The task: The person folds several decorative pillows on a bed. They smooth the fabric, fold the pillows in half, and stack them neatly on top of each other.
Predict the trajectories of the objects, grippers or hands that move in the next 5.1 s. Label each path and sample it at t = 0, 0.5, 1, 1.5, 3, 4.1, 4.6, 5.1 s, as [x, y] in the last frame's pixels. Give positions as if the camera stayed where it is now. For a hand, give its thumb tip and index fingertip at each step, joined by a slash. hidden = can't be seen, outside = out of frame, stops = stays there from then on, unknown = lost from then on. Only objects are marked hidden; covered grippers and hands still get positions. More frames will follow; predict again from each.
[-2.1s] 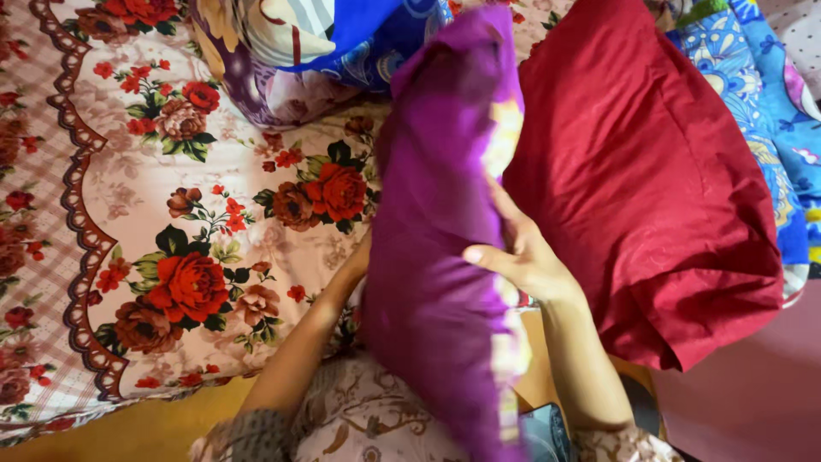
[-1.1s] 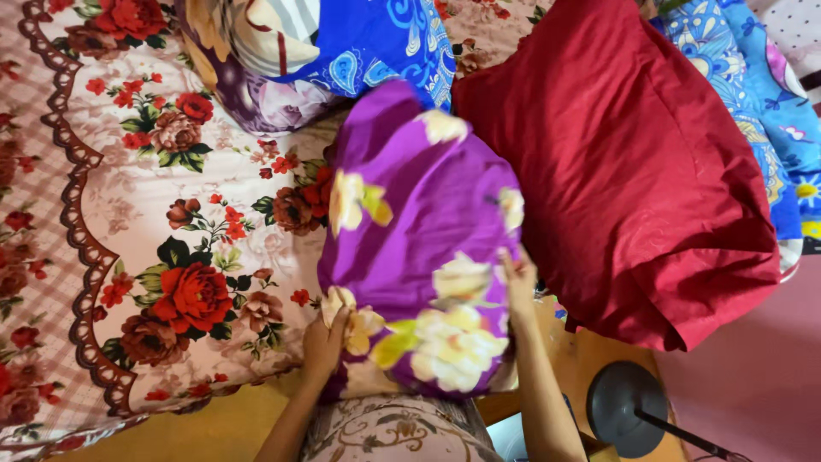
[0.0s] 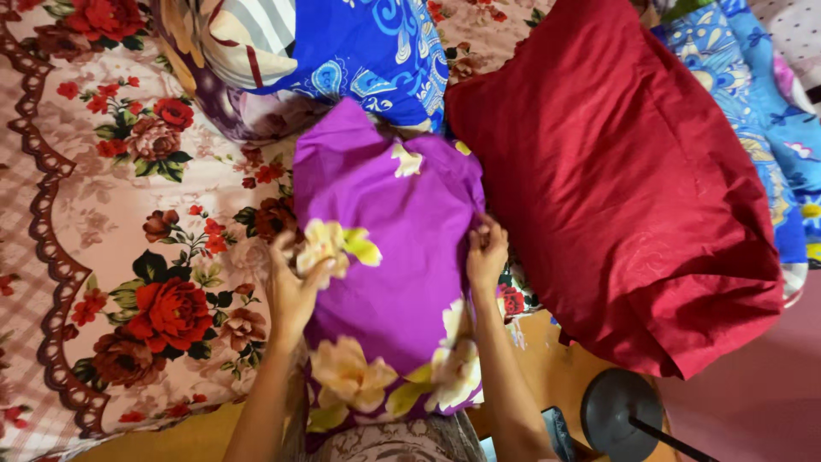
purple pillow with yellow flowers: [389, 269] [385, 255] [375, 249] [381, 286] [395, 261] [400, 233] stops
blue paisley pillow with plaid back: [321, 54] [321, 54] [321, 54] [321, 54] [321, 54] [277, 8] [233, 23] [192, 190]
left hand: [334, 259]/[294, 232] [371, 226]/[349, 191] [361, 191]/[350, 163] [321, 175]/[302, 198] [370, 248]/[345, 212] [350, 111]/[319, 105] [261, 134]/[266, 145] [90, 257]/[47, 257]
right hand: [472, 228]/[481, 213] [423, 202]/[437, 178] [387, 197]/[382, 178] [421, 184]/[422, 180] [437, 246]/[444, 220] [404, 137]/[432, 108] [422, 121]/[438, 97] [319, 335]/[290, 302]

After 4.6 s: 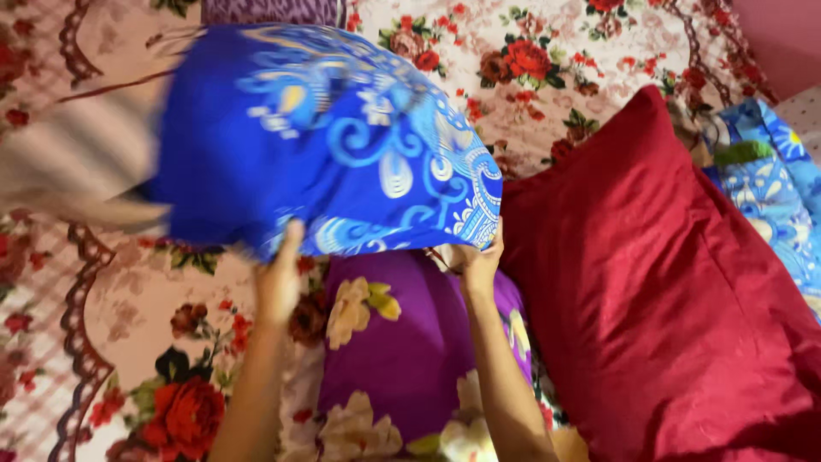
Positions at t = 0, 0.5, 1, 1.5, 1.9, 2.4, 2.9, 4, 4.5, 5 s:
purple pillow with yellow flowers: [417, 353] [417, 353] [436, 391] [425, 372] [428, 385] [429, 376] [416, 364] [419, 366] [431, 374] [428, 366]
blue paisley pillow with plaid back: [282, 148] [216, 312] [231, 304] [157, 299] [219, 328] [214, 314] [169, 346] [224, 307] stops
left hand: [294, 238]/[298, 243] [101, 393]/[65, 373] [376, 340]/[376, 306] [199, 421]/[213, 385] [362, 419]/[352, 384] [424, 329]/[418, 299] [308, 427]/[301, 415] [313, 302]/[310, 291] [424, 303]/[409, 265] [404, 288]/[385, 256]
right hand: [456, 238]/[475, 215] outside/[297, 427] [457, 333]/[475, 304] [470, 327]/[495, 293] [416, 361]/[421, 323] [472, 340]/[487, 313] [476, 316]/[492, 294] [520, 296]/[519, 272] [468, 290]/[498, 263] [467, 293]/[475, 270]

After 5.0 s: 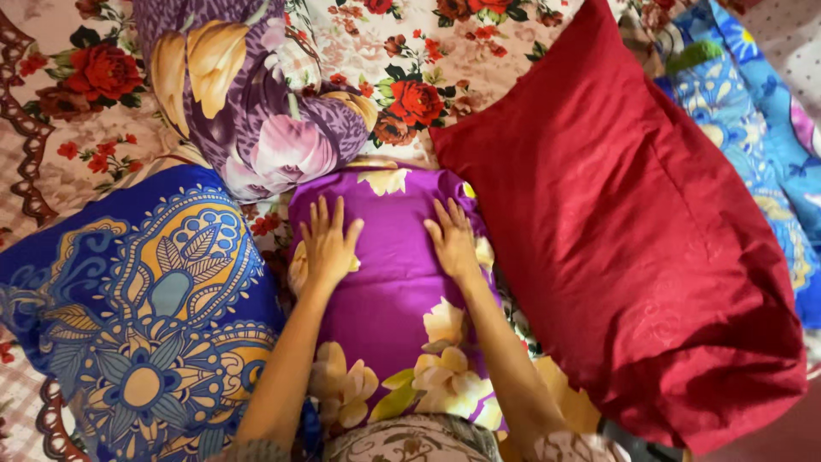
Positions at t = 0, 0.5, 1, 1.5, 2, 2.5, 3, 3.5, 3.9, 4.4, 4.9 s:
purple pillow with yellow flowers: [391, 298] [407, 274] [434, 309] [545, 255] [557, 272] [534, 278] [537, 247] [564, 237] [592, 237] [562, 264] [527, 278]
left hand: [361, 226]/[339, 197] [373, 257]/[350, 225] [332, 259]/[335, 230] [456, 218]/[432, 184] [512, 120]/[500, 88] [542, 99]/[521, 91] [555, 36]/[538, 32] [590, 174]/[596, 137] [571, 201]/[578, 149] [540, 217]/[545, 175] [452, 184]/[437, 164]
right hand: [425, 225]/[433, 202] [473, 266]/[496, 246] [512, 314]/[517, 293] [590, 259]/[634, 230] [664, 378]/[718, 374] [704, 389]/[756, 442] [674, 358]/[725, 375] [662, 284]/[693, 266] [633, 316]/[684, 292] [601, 343]/[638, 317] [551, 388]/[620, 418]

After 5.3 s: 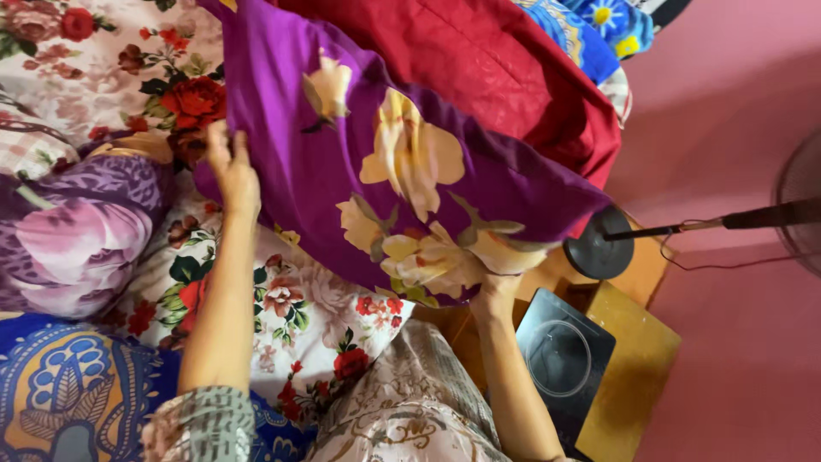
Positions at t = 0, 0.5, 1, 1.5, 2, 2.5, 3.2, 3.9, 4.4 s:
purple pillow with yellow flowers: [391, 173] [399, 163] [403, 141] [389, 199] [372, 158] [370, 127] [382, 128] [330, 107] [330, 107]
light blue owl-print pillow: [605, 19] [605, 19] [605, 19] [605, 19] [605, 19] [605, 19] [605, 19] outside outside
left hand: [243, 138]/[238, 126] [275, 185]/[246, 158] [370, 161]/[344, 121] [289, 87]/[288, 92] [244, 40]/[236, 40] [356, 73]/[334, 22] [421, 42]/outside outside outside
right hand: [476, 262]/[495, 241] [459, 273]/[505, 263] [419, 205]/[440, 168] [437, 214]/[456, 182] [417, 151]/[437, 129] [395, 137]/[408, 89] [509, 107]/[533, 68] [573, 50]/[587, 20] [632, 69]/[635, 58]

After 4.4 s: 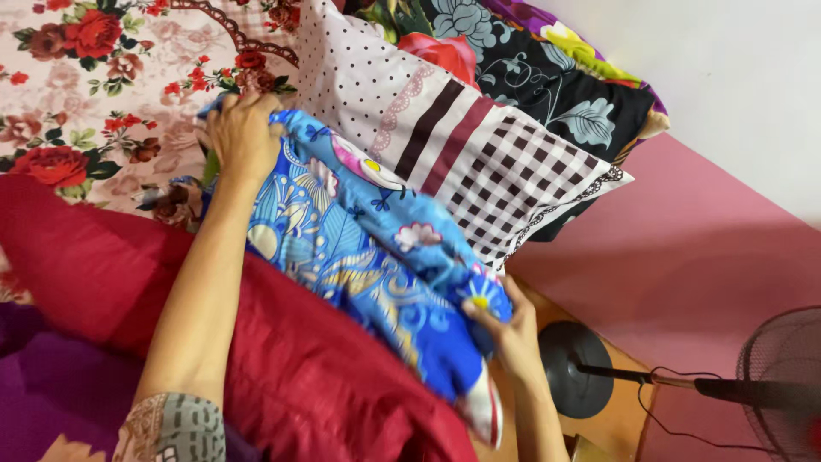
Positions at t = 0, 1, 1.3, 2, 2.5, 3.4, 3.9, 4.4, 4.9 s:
purple pillow with yellow flowers: [71, 391] [71, 391] [71, 391] [71, 391] [181, 418] [208, 403] [195, 417] [199, 403] [193, 442]
red pillow: [231, 340] [231, 340] [231, 340] [285, 308] [286, 323] [286, 323] [312, 274] [318, 246] [308, 278]
light blue owl-print pillow: [372, 193] [383, 165] [366, 193] stops
blue paisley pillow with green corner: [340, 269] [342, 235] [321, 250] stops
left hand: [282, 125]/[279, 107] [335, 163]/[317, 117] [315, 187]/[299, 146] [268, 259]/[240, 212] [165, 311]/[136, 274] [180, 354]/[144, 316] [306, 331]/[288, 283] [312, 324]/[291, 272] [283, 241]/[258, 202]
right hand: [467, 302]/[477, 280] [404, 239]/[416, 201] [407, 284]/[417, 239] [349, 354]/[351, 305] outside/[296, 416] [311, 437]/[316, 404] [401, 352]/[446, 343] [511, 333]/[513, 315] [400, 329]/[415, 297]

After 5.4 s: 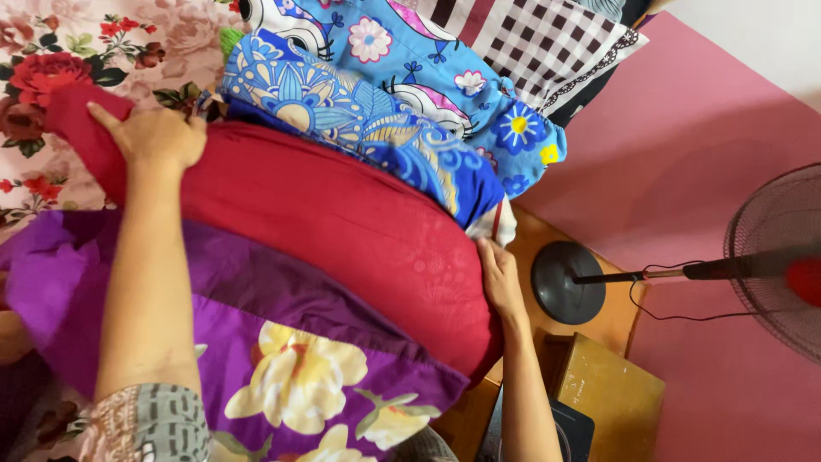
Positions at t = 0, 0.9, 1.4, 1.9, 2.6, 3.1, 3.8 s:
purple pillow with yellow flowers: [244, 346] [244, 346] [244, 346] [244, 346] [256, 316] [264, 321] [248, 375]
red pillow: [308, 218] [324, 195] [326, 211] [315, 202] [272, 312] stops
left hand: [194, 114]/[170, 125] [342, 163]/[338, 136] [353, 168]/[330, 174] [320, 191]/[305, 148] [291, 247]/[286, 210] [301, 248]/[278, 246] [242, 336]/[239, 300]
right hand: [485, 241]/[477, 256] [464, 196]/[463, 181] [414, 197]/[419, 205] [405, 243]/[409, 207] [345, 327]/[345, 285] [312, 297]/[325, 264] [330, 384]/[356, 330]

